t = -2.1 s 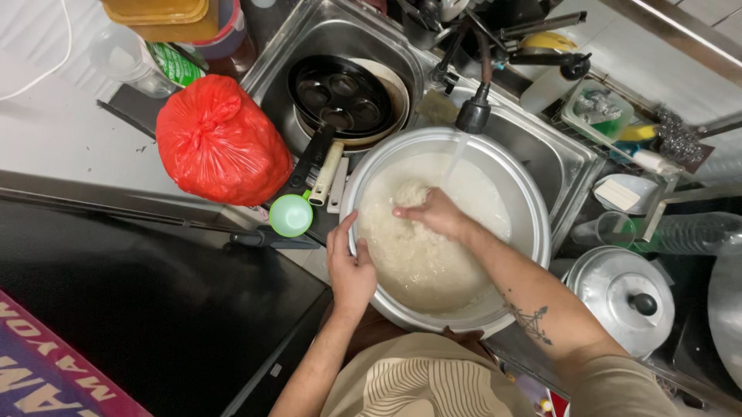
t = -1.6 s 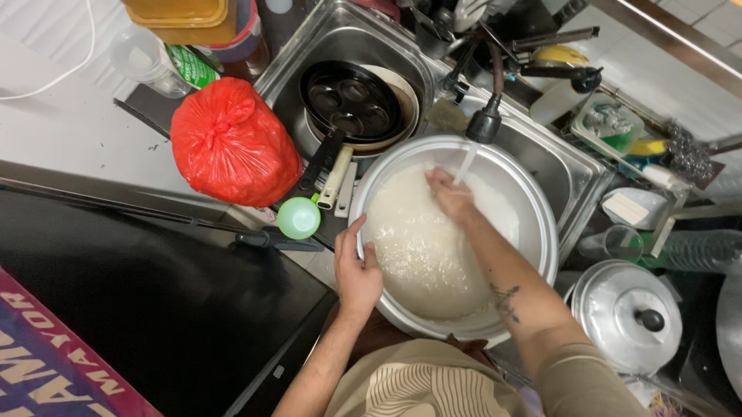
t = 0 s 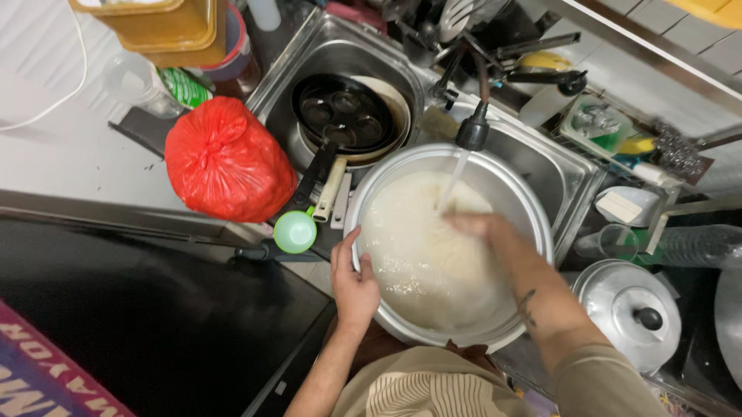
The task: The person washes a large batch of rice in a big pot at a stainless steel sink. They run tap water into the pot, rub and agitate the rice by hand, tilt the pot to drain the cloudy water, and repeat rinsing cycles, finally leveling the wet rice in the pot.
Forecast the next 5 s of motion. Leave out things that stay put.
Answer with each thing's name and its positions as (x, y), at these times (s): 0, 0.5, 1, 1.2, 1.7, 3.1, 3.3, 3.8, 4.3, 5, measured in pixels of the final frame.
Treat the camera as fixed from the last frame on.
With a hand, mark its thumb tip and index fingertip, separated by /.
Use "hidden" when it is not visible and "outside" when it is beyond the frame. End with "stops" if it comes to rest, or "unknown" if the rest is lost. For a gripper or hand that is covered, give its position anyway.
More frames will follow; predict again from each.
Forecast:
right hand: (435, 215)/(435, 216) (380, 279)/(378, 269) (437, 214)/(450, 210) (430, 242)/(436, 248) (396, 241)/(390, 228) (414, 203)/(415, 193) (410, 205)/(406, 221) (438, 196)/(419, 222) (425, 194)/(428, 193) (388, 289)/(382, 280)

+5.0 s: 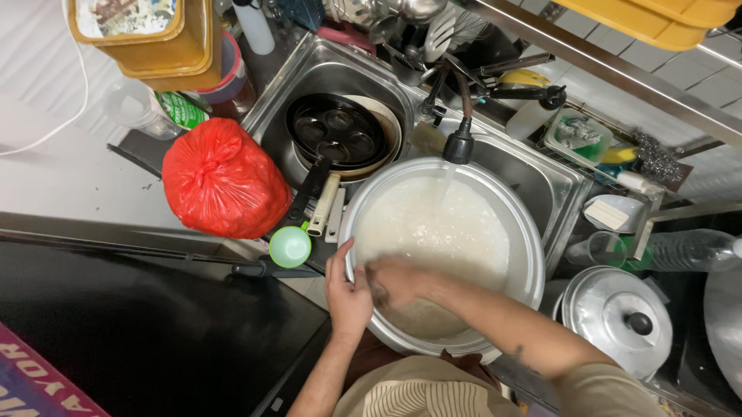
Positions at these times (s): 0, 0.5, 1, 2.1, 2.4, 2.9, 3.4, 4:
left hand: (359, 266)/(351, 239) (360, 268)/(352, 238) (359, 265)/(351, 237) (360, 267)/(353, 239) (359, 267)/(351, 240) (360, 269)/(349, 241) (362, 270)/(337, 241) (354, 266)/(342, 258)
right hand: (384, 302)/(377, 292) (417, 216)/(433, 209) (406, 288)/(405, 287) (420, 208)/(418, 191) (456, 183)/(442, 172) (463, 130)/(451, 134) (448, 109)/(437, 108) (539, 203)/(520, 193)

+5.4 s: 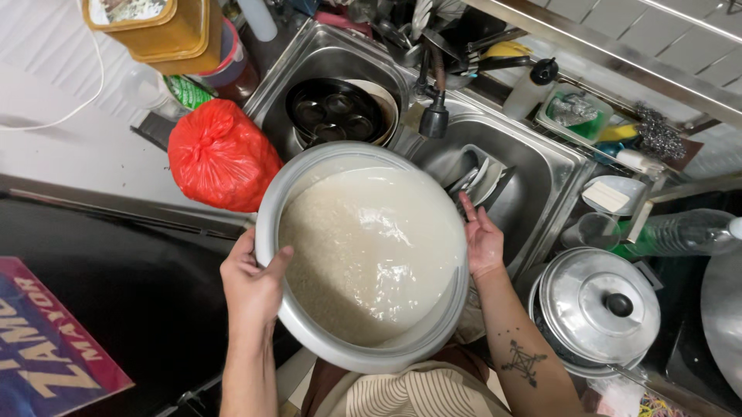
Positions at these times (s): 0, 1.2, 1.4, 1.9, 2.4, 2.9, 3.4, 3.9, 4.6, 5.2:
left hand: (290, 249)/(278, 229) (308, 240)/(293, 212) (307, 240)/(291, 213) (307, 241)/(292, 213) (306, 241)/(291, 213) (305, 243)/(290, 216) stops
right hand: (482, 207)/(458, 195) (472, 190)/(471, 186) (385, 212)/(384, 207) (342, 232)/(337, 226) (361, 217)/(358, 214) (364, 223)/(359, 218) (377, 218)/(375, 223) (376, 213)/(375, 212) (413, 228)/(415, 224) (424, 216)/(414, 216)

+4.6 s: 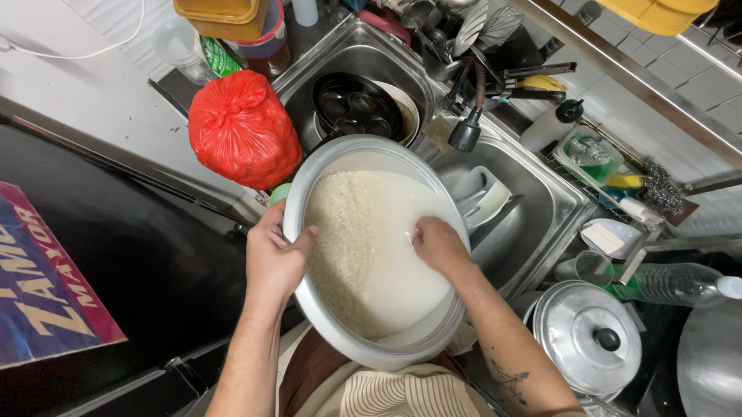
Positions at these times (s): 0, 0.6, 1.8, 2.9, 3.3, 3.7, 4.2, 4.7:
large metal pot of rice: (377, 251) (376, 252) (364, 251) (389, 245) stops
left hand: (316, 228)/(302, 198) (316, 228)/(306, 199) (302, 225)/(293, 201) (335, 211)/(324, 185) stops
right hand: (417, 235)/(419, 231) (434, 224)/(423, 222) (503, 227)/(502, 225) (442, 229)/(446, 207) (340, 233)/(324, 222) (372, 224)/(348, 215) (378, 220)/(362, 218) (404, 244)/(393, 221)

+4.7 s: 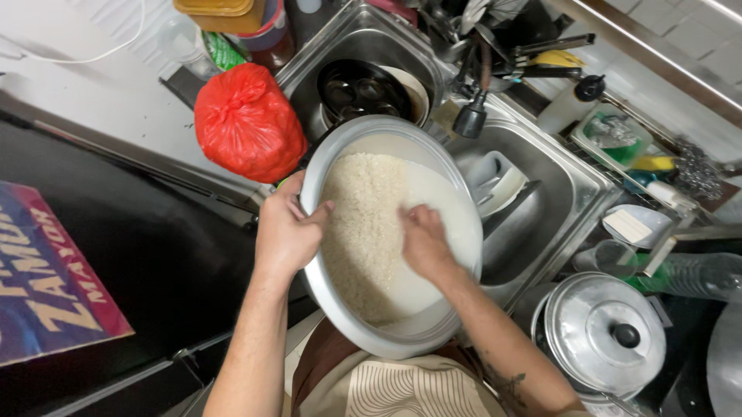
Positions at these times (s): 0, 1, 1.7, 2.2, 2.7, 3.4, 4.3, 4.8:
large metal pot of rice: (392, 236) (394, 234) (397, 234) (401, 234) (405, 235) (407, 232) (413, 232) (409, 236)
left hand: (330, 206)/(320, 175) (340, 200)/(329, 169) (350, 197)/(337, 165) (358, 196)/(344, 164) (365, 197)/(350, 159) (375, 189)/(356, 155) (389, 193)/(376, 153) (381, 198)/(367, 157)
right hand: (412, 235)/(400, 211) (444, 241)/(437, 234) (493, 215)/(478, 206) (479, 216)/(467, 215) (483, 216)/(470, 214) (487, 215)/(470, 218) (489, 215)/(473, 214) (492, 213)/(475, 205)

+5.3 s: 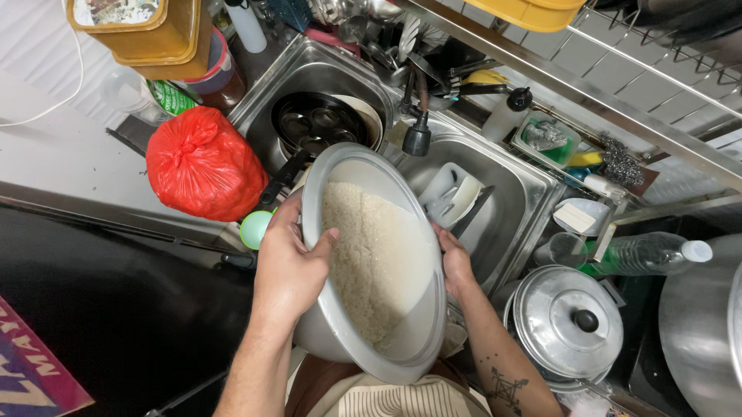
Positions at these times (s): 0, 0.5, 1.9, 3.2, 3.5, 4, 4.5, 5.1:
large metal pot of rice: (370, 263) (373, 262) (367, 260) (379, 265) (395, 271) (393, 273) (398, 271) (392, 271)
left hand: (334, 234)/(319, 193) (350, 233)/(335, 201) (353, 228)/(291, 176) (324, 241)/(283, 223) (328, 261)/(300, 244) (314, 266)/(304, 247) (317, 265)/(306, 248) (314, 267)/(299, 248)
right hand: (444, 231)/(427, 224) (443, 229)/(427, 224) (434, 229)/(424, 223) (478, 218)/(474, 210) (498, 217)/(499, 208) (420, 231)/(430, 212) (349, 306)/(351, 299) (353, 269)/(356, 275)

